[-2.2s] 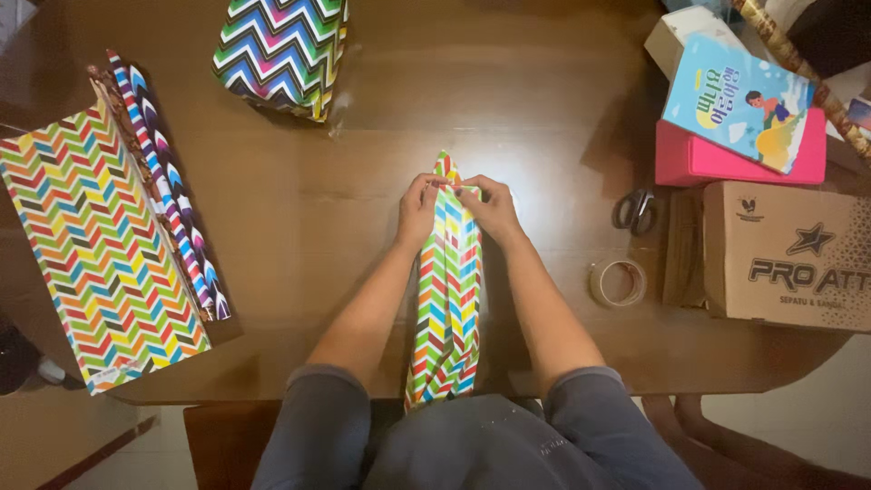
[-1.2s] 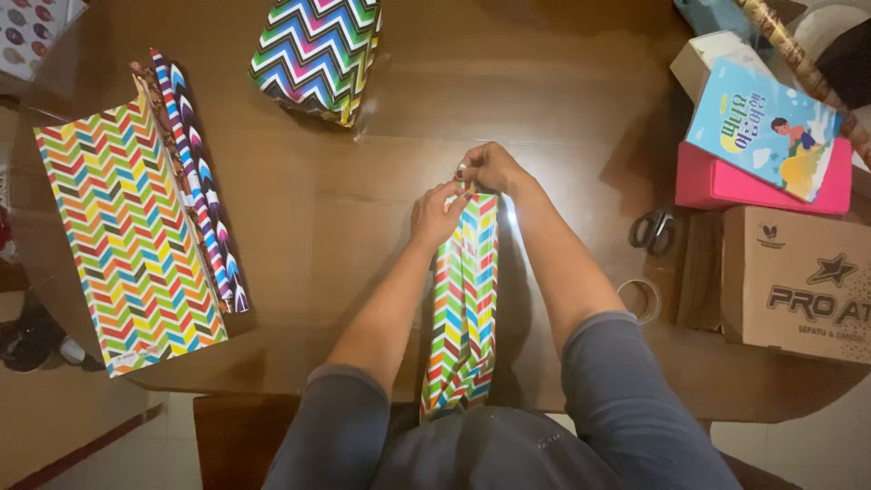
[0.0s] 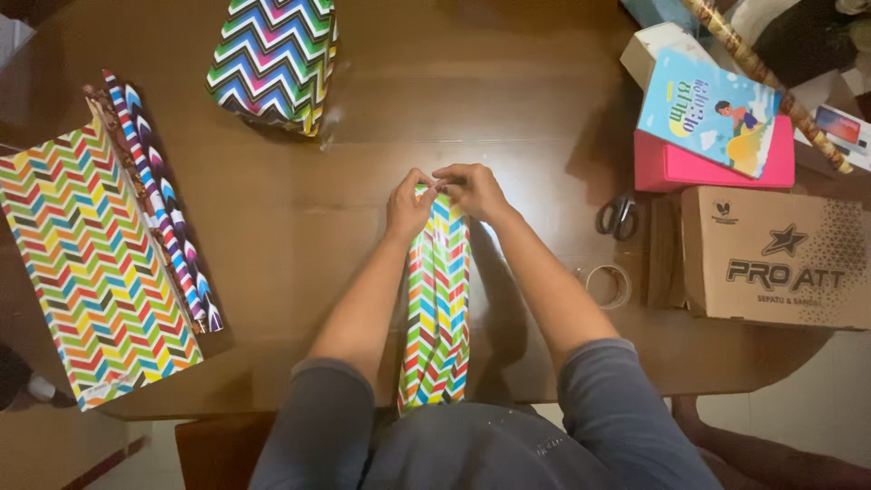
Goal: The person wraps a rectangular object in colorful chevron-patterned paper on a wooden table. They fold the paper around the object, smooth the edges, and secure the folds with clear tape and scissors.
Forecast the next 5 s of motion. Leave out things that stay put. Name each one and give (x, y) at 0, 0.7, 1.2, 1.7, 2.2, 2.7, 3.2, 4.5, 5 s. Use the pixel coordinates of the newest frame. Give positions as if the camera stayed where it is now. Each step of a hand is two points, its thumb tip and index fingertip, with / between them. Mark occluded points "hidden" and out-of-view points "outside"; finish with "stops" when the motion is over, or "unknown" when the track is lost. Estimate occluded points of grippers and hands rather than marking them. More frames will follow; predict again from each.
long package in multicolor chevron paper: (437, 294) (440, 293) (439, 292) (480, 307) (491, 312) (490, 311) (492, 310) stops
roll of clear tape: (606, 286) (606, 286) (609, 280) (612, 273) (612, 264) (625, 264) (653, 257) (658, 251) (700, 256)
left hand: (435, 188)/(427, 183) (434, 183)/(429, 179) (460, 180)/(455, 177) (535, 237)/(531, 230) (542, 247)/(546, 232) (543, 246)/(545, 236) (546, 246)/(545, 242) stops
right hand: (444, 188)/(435, 174) (448, 179)/(449, 172) (590, 236)/(594, 218) (576, 274)/(612, 231) (562, 268)/(572, 217) (563, 268)/(574, 217) (584, 254)/(585, 207) (568, 237)/(564, 217) (582, 228)/(582, 219)

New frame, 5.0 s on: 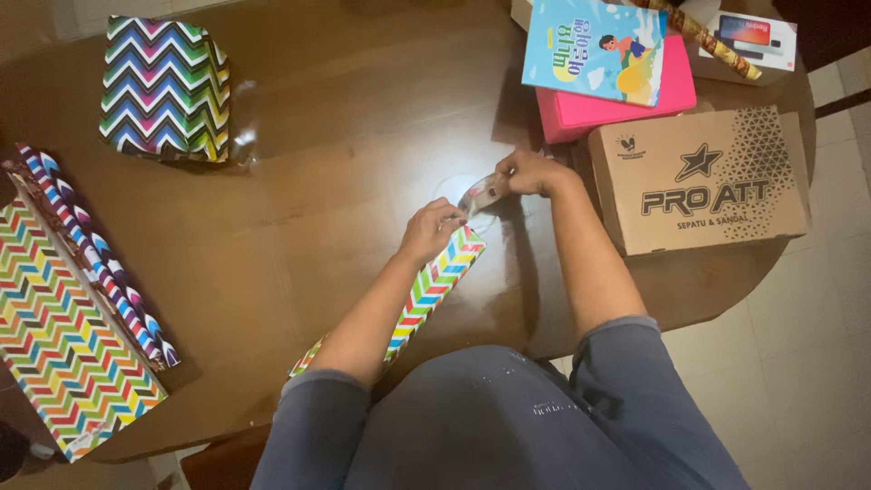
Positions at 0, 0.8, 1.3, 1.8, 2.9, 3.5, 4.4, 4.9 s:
roll of clear tape: (486, 192) (499, 218) stops
black-handled scissors: (542, 169) (544, 171) (543, 228) (528, 263) (515, 245) (545, 240) (545, 257) (545, 257)
right hand: (498, 194)/(499, 186) (540, 183)/(560, 154) (546, 263)/(538, 237) (546, 269)/(522, 276) (540, 247)/(511, 257) (545, 261)/(554, 242) (480, 227)/(471, 208) (494, 202)/(489, 202)

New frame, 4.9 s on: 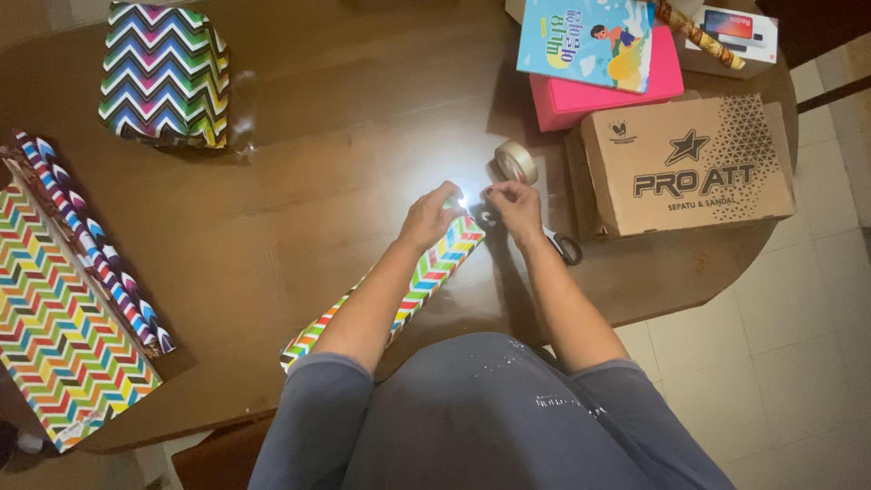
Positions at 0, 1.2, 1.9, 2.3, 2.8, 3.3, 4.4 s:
long package in multicolor chevron paper: (423, 279) (422, 278) (414, 280) (414, 280) (416, 280) (417, 283) (373, 290)
left hand: (461, 212)/(458, 199) (459, 210)/(455, 201) (450, 221)/(455, 196) (451, 221)/(454, 197) (450, 222)/(453, 193) (453, 226)/(461, 185) (466, 254)/(454, 212)
right hand: (492, 190)/(488, 191) (471, 213)/(464, 210) (466, 223)/(460, 214) (464, 219)/(463, 215) (458, 215)/(460, 212) (462, 217)/(465, 211) (469, 209)/(465, 203)

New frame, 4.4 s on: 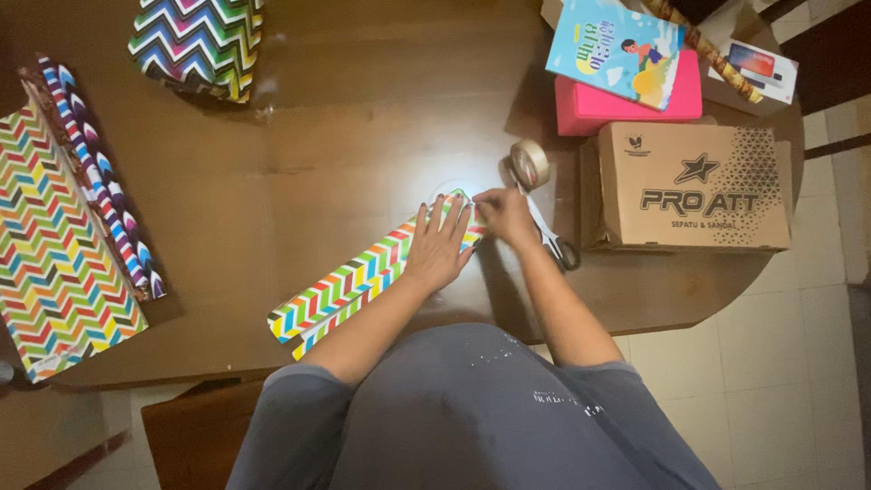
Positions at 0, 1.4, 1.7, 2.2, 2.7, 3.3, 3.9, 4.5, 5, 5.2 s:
long package in multicolor chevron paper: (374, 274) (373, 268) (373, 269) (373, 268) (373, 267) (373, 268) (373, 269) (368, 268) (382, 175) (396, 188)
left hand: (472, 250)/(466, 206) (474, 252)/(470, 213) (474, 252)/(471, 213) (474, 252)/(471, 216) (463, 241)/(469, 215) (454, 244)/(473, 217) (460, 238)/(468, 223) (469, 256)/(464, 224) (430, 249)/(449, 226) (391, 258)/(369, 221)
right hand: (480, 207)/(476, 200) (488, 204)/(487, 206) (492, 203)/(488, 206) (484, 207)/(486, 206) (487, 209)/(486, 205) (487, 213)/(487, 208) (480, 213)/(478, 203) (476, 208)/(477, 197) (455, 198)/(452, 180) (446, 223)/(449, 201)

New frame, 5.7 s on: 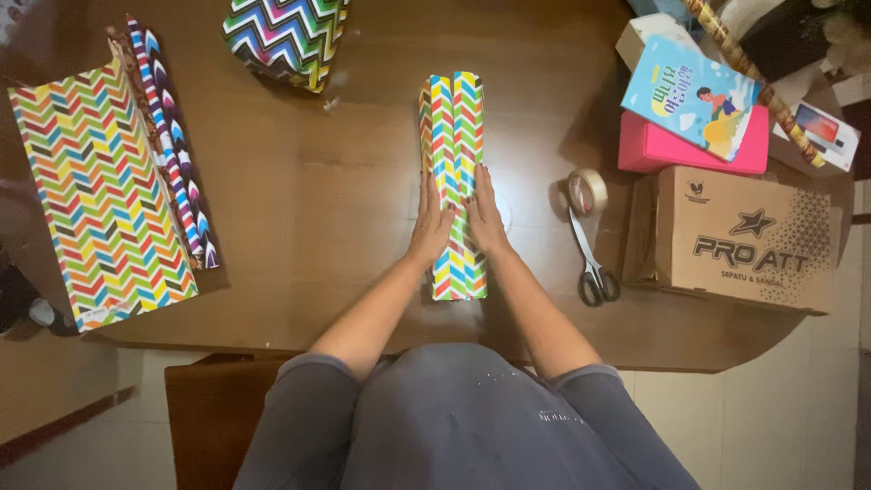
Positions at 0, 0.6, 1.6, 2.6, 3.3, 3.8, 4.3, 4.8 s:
long package in multicolor chevron paper: (455, 188) (458, 191) (457, 190) (454, 196) (456, 200) (458, 199) (465, 172) (464, 172)
left hand: (448, 211)/(429, 175) (444, 169)/(449, 141) (455, 183)/(446, 143) (464, 182)/(459, 160) (456, 168)/(453, 134) (454, 161)/(423, 133) (461, 152)/(441, 121) (460, 174)/(423, 130)
right hand: (470, 199)/(480, 164) (481, 195)/(478, 159) (466, 184)/(479, 157) (470, 182)/(478, 150) (475, 168)/(482, 159) (479, 163)/(486, 159) (487, 156)/(494, 134) (477, 181)/(486, 152)

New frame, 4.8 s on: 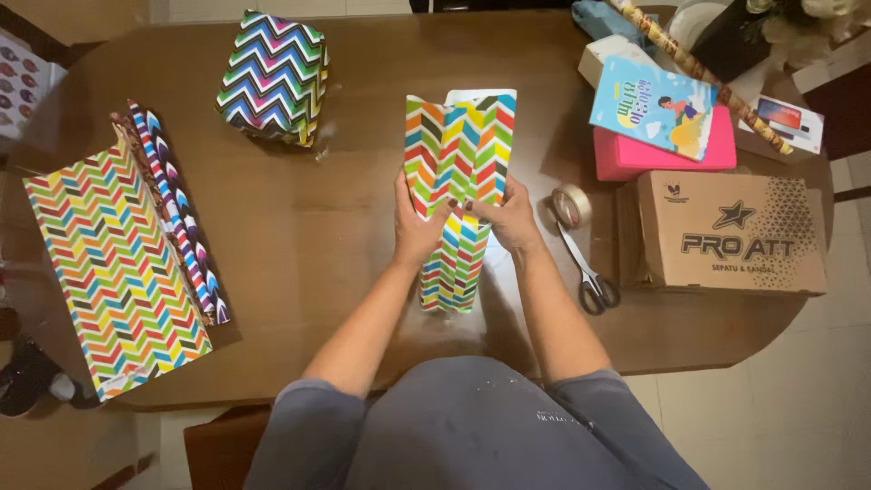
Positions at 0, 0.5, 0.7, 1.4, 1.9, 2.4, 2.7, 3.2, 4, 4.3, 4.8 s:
long package in multicolor chevron paper: (456, 197) (453, 204) (457, 205) (470, 199) (473, 201) (450, 193) (438, 210) (457, 245) (457, 205) (456, 179) (464, 207)
left hand: (453, 200)/(414, 163) (450, 224)/(402, 185) (453, 227)/(409, 194) (450, 237)/(404, 205) (454, 256)/(422, 203) (446, 251)/(390, 203) (444, 260)/(406, 219) (458, 286)/(431, 240) (444, 253)/(419, 211) (438, 207)/(394, 164) (457, 223)/(435, 186)
right hand: (470, 204)/(474, 176) (466, 231)/(465, 207) (465, 227)/(468, 206) (467, 248)/(508, 198) (476, 272)/(494, 218) (465, 266)/(501, 213) (471, 269)/(473, 226) (461, 226)/(449, 171) (546, 222)/(520, 171) (478, 242)/(474, 223) (465, 245)/(473, 233)

